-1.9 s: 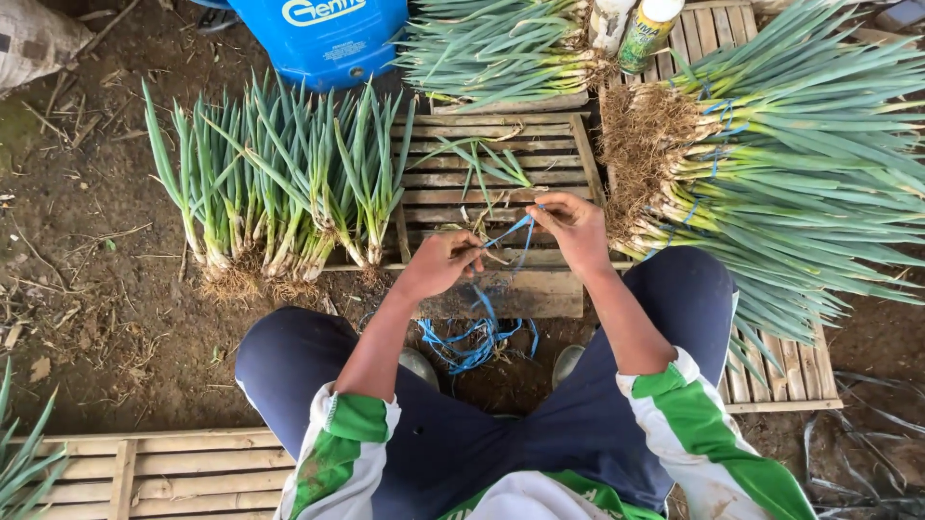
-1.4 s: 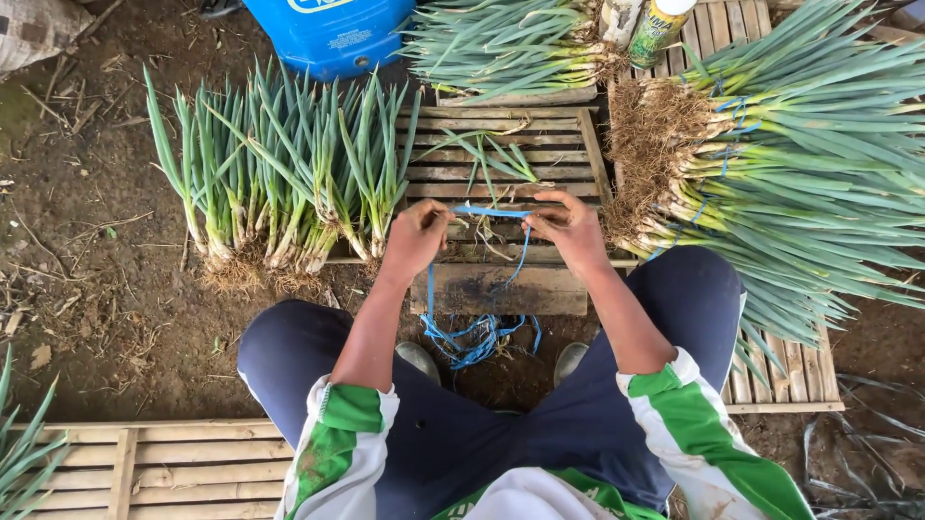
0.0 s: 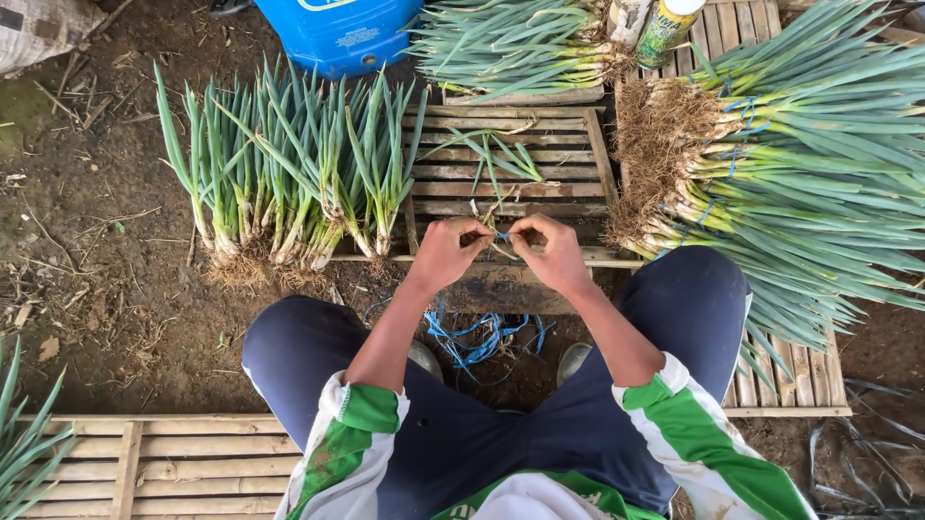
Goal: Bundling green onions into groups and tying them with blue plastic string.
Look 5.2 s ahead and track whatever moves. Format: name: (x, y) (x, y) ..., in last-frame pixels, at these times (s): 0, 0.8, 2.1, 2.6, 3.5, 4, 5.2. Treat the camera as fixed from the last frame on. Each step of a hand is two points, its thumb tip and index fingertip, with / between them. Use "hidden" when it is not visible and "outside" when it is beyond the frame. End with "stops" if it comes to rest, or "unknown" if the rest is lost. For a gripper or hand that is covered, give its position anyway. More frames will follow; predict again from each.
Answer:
blue plastic string piece: (502, 238) (510, 228) (524, 227) (532, 217) (545, 213) (547, 211) (558, 214)
left hand: (488, 239)/(493, 235) (487, 245)/(492, 251) (492, 260)/(495, 268) (486, 249)/(493, 249) (496, 235)/(502, 251) (495, 232)/(495, 250) (483, 224)/(486, 244)
right hand: (513, 236)/(511, 231) (525, 212)/(528, 219) (554, 189)/(550, 189) (572, 185)/(569, 189) (606, 176)/(612, 172) (603, 176)/(610, 173) (686, 163)/(657, 172)

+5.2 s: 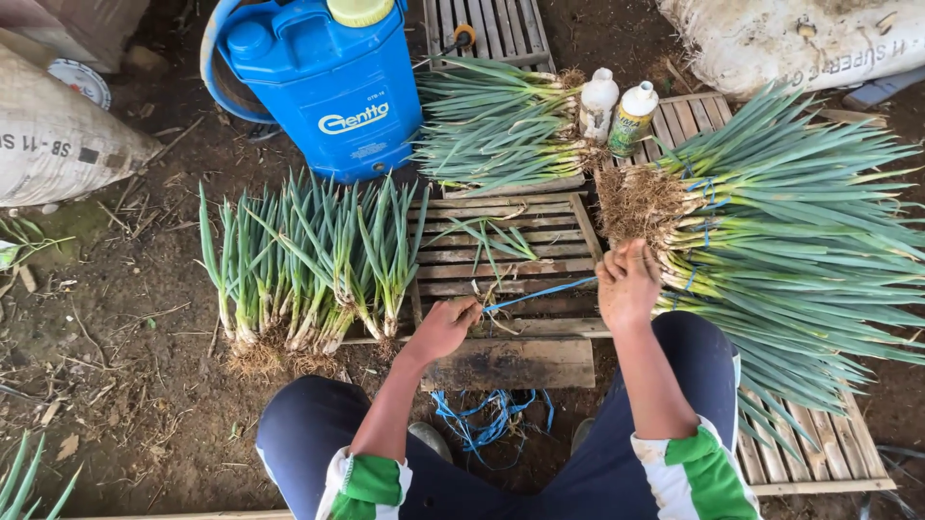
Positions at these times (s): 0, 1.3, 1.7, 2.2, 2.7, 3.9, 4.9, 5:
blue plastic string piece: (542, 292) (543, 291) (540, 315) (484, 331) (471, 319) (480, 306) (479, 314) (479, 314)
small clump of green onions: hidden hidden hidden hidden (340, 249) (351, 263) (396, 264) (396, 261)
left hand: (475, 305)/(480, 323) (463, 296)/(462, 319) (467, 312)/(469, 329) (480, 320)/(484, 327) (401, 280)/(382, 277) (383, 321)/(356, 320) (390, 332)/(374, 319) (398, 329)/(379, 320)
right hand: (650, 241)/(625, 250) (682, 235)/(659, 242) (587, 257)/(595, 236) (484, 335)/(482, 336) (476, 319)/(480, 328) (481, 304)/(482, 310) (477, 315)/(475, 318) (477, 317)/(473, 319)

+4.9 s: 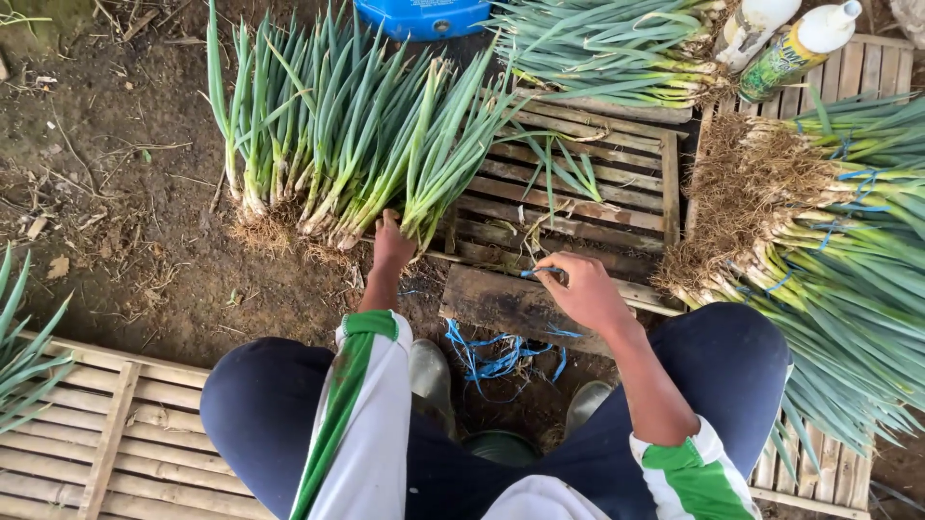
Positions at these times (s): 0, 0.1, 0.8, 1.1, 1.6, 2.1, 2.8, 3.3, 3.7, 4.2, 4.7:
blue plastic string piece: (542, 272) (542, 272) (535, 270) (531, 265) (526, 266) (534, 263) (547, 266) (579, 273) hidden hidden hidden
bunch of green onions: hidden hidden hidden hidden (351, 153) (356, 152) (259, 62) (521, 136) (684, 181) (707, 189) (693, 184)
small clump of green onions: (438, 162) (438, 158) (381, 121) (414, 161) stops
left hand: (415, 238)/(399, 219) (424, 237)/(404, 221) (363, 188)/(351, 183) (378, 194)/(372, 184) (363, 242)/(353, 226) (357, 236)/(333, 213) (212, 180)/(155, 134) (513, 311)/(488, 259) (603, 347)/(581, 297) (478, 221)/(442, 212) (465, 229)/(448, 212)
right hand: (541, 274)/(534, 273) (539, 276)/(532, 274) (534, 274)/(523, 274) (528, 268)/(520, 270) (528, 267)/(518, 267) (529, 262)/(522, 266) (535, 272)/(534, 261) (553, 280)/(539, 263) (573, 273)/(581, 264) (607, 272)/(610, 267) (617, 279)/(617, 277)

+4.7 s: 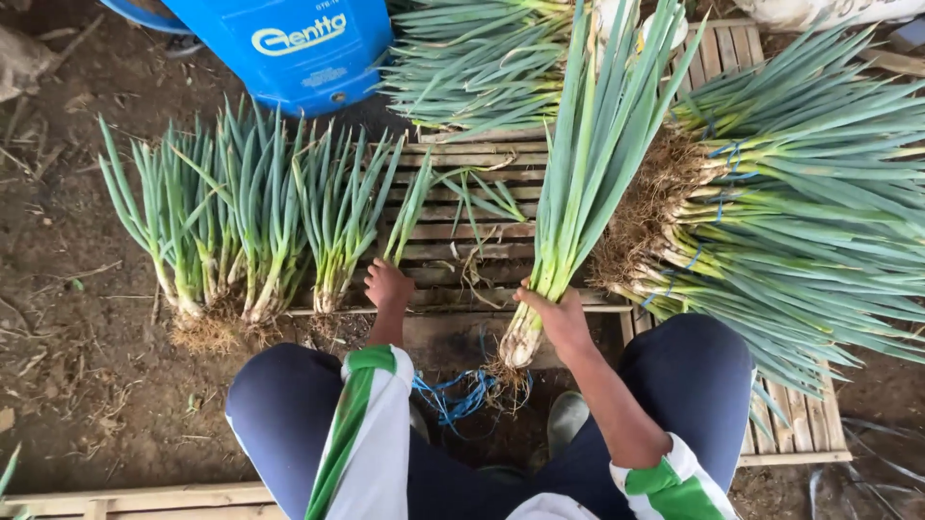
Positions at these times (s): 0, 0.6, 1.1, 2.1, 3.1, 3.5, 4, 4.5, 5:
bunch of green onions: (578, 195) (562, 206) (552, 218) (561, 199) (477, 200) (547, 217) (540, 213) (438, 229) (491, 230)
single thin green onion: (408, 214) (467, 211) hidden hidden hidden hidden hidden hidden hidden
left hand: (402, 279)/(381, 267) (470, 335)/(453, 292) (496, 374)/(491, 322) (526, 379)/(479, 316) (507, 374)/(518, 338) (520, 407)/(509, 352) (520, 388)/(491, 330) (500, 350)/(481, 319) (510, 389)/(512, 356)
right hand: (534, 299)/(536, 295) (494, 302)/(498, 296) (485, 322)/(501, 307) (478, 325)/(494, 297) (514, 320)/(489, 294) (487, 327)/(500, 283) (495, 326)/(511, 310) (541, 276)/(520, 278) (488, 329)/(475, 301)

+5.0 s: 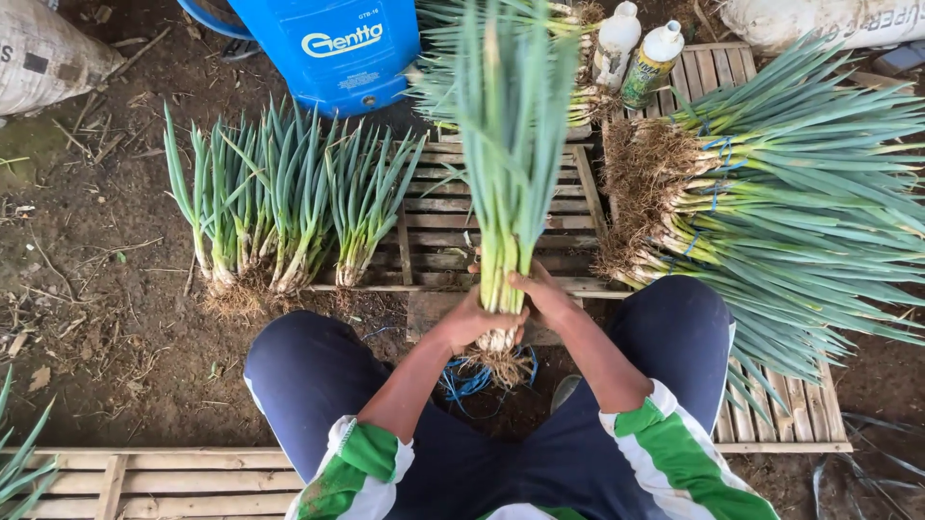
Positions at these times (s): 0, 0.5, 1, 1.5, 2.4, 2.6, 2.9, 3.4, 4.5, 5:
blue plastic string piece: (548, 237) (548, 244) (548, 250) (525, 284) (480, 274) (466, 268) (463, 269) (463, 278) stops
bunch of green onions: (506, 188) (562, 184) (525, 200) (466, 182) (566, 190) (554, 185) (562, 188) (566, 187) (552, 186) (553, 181)
left hand: (519, 323)/(522, 297) (543, 324)/(500, 271) (520, 315)/(510, 288) (496, 277)/(489, 269) (516, 327)/(486, 270) (515, 320)/(484, 263) (510, 318)/(497, 258) (518, 316)/(508, 249) (512, 324)/(499, 269) (516, 319)/(498, 262)
right hand: (501, 267)/(490, 251) (495, 258)/(520, 250) (503, 243)/(506, 261) (532, 254)/(516, 261) (498, 272)/(492, 277) (498, 274)/(492, 278) stops

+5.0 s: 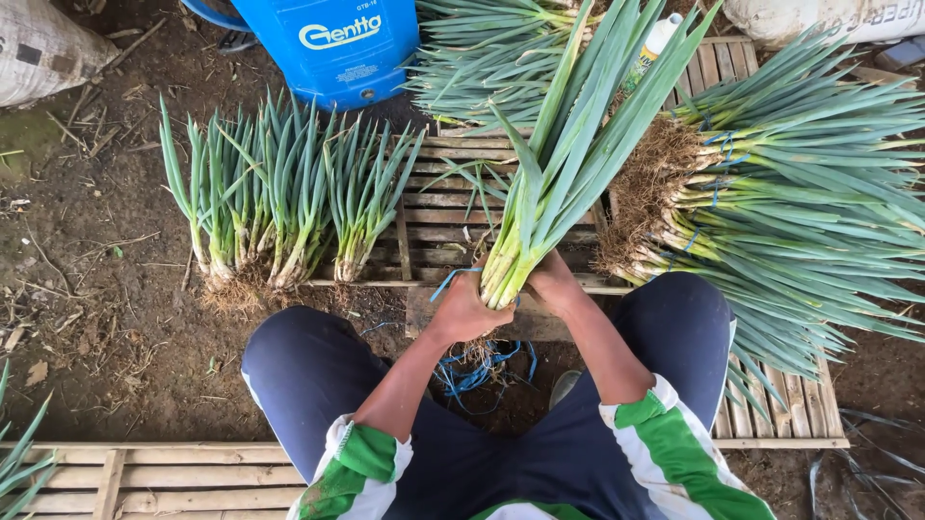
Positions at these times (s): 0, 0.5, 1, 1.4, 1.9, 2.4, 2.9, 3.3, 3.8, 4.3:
blue plastic string piece: (457, 273) (457, 255) (489, 277) (500, 256) (492, 273) (486, 305) (486, 303) (487, 310) (486, 302) (485, 298)
bunch of green onions: (554, 176) (526, 169) (510, 167) (489, 162) (499, 192) (485, 245) stops
left hand: (515, 315)/(497, 258) (498, 301)/(471, 262) (493, 299)/(473, 288) (491, 284)/(472, 274) (505, 297)/(483, 287) (494, 335)/(471, 319) (480, 334)/(466, 306) (472, 314)/(471, 314) (472, 315)/(475, 309) (474, 317)/(474, 307)
right hand: (495, 277)/(493, 271) (506, 274)/(504, 268) (514, 289)/(507, 280) (499, 271)/(490, 266) (493, 279)/(505, 269) (484, 314)/(480, 306) (485, 313)/(482, 308) stops

